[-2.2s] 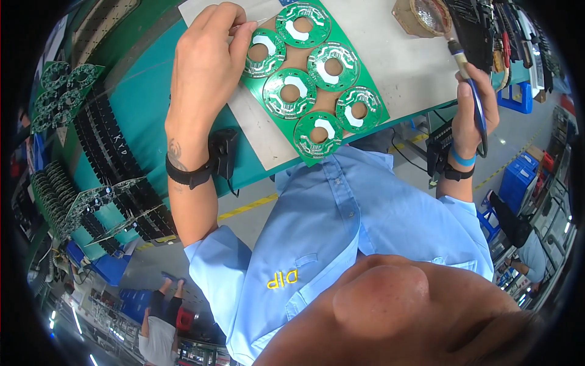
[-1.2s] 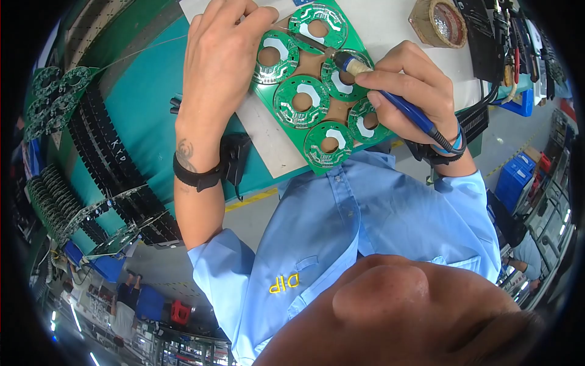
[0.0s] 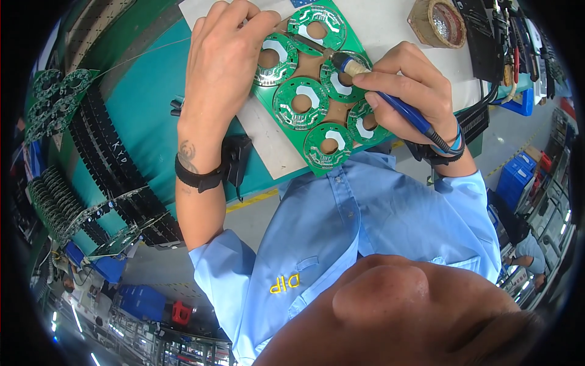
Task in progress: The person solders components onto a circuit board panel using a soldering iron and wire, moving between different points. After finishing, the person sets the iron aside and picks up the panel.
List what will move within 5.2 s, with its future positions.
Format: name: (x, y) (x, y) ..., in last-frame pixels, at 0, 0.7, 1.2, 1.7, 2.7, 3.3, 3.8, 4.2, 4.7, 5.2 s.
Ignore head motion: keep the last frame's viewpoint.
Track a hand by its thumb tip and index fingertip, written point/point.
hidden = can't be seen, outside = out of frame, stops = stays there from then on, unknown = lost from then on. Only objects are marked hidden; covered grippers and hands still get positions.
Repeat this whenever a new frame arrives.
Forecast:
blue-handled soldering iron: (363, 75) (463, 93) (424, 69) (386, 57) (365, 92) (387, 51) (379, 61) (376, 62) stops
thin solder wire: (165, 45) hidden hidden (161, 55) (217, 193) (153, 112) (151, 74) (155, 71) stops
left hand: (267, 31)/(273, 19) (243, 14)/(232, 15) (253, 20)/(240, 13) (265, 32)/(260, 27) (322, 144)/(319, 142) (285, 86)/(285, 81) (253, 45)/(248, 45) (255, 44)/(251, 41) (259, 45)/(255, 41) unknown
right hand: (375, 93)/(360, 78) (452, 105)/(454, 84) (441, 85)/(434, 59) (397, 64)/(380, 44) (369, 126)/(363, 95) (384, 83)/(383, 54) (392, 74)/(375, 55) (388, 75)/(371, 57) stops

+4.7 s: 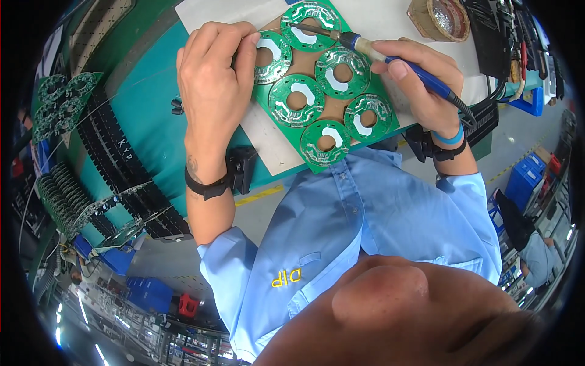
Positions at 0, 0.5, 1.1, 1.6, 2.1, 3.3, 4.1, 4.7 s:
blue-handled soldering iron: (376, 53) (376, 53) (375, 55) (374, 57) (378, 56) (376, 58) (472, 72) (417, 70)
right hand: (389, 67)/(371, 48) (390, 68)/(374, 50) (391, 69)/(374, 51) (389, 74)/(373, 54) (393, 75)/(378, 52) (391, 74)/(376, 53) (474, 90)/(476, 67) (417, 91)/(415, 68)

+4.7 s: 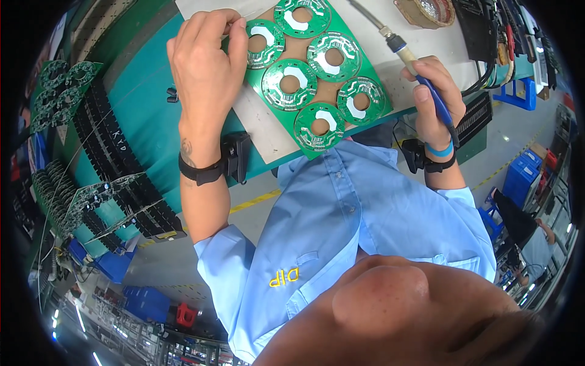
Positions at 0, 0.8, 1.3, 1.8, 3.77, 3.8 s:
blue-handled soldering iron: (410, 62) (399, 62) (403, 62) (411, 66) (421, 76) (422, 76)
thin solder wire: (148, 62) hidden hidden hidden (153, 73) (153, 73)
green panel of six round circuit boards: (313, 70) (300, 55) (300, 65) (300, 84) (290, 94) (291, 94)
left hand: (242, 23)/(235, 19) (235, 31)/(222, 22) (218, 32)/(209, 27) (207, 64)/(194, 56) (193, 80)/(187, 68) (192, 81)/(186, 69)
right hand: (411, 83)/(409, 61) (382, 84)/(383, 70) (378, 89)/(386, 70) (382, 93)/(393, 76) (390, 104)/(406, 87) (390, 103)/(406, 86)

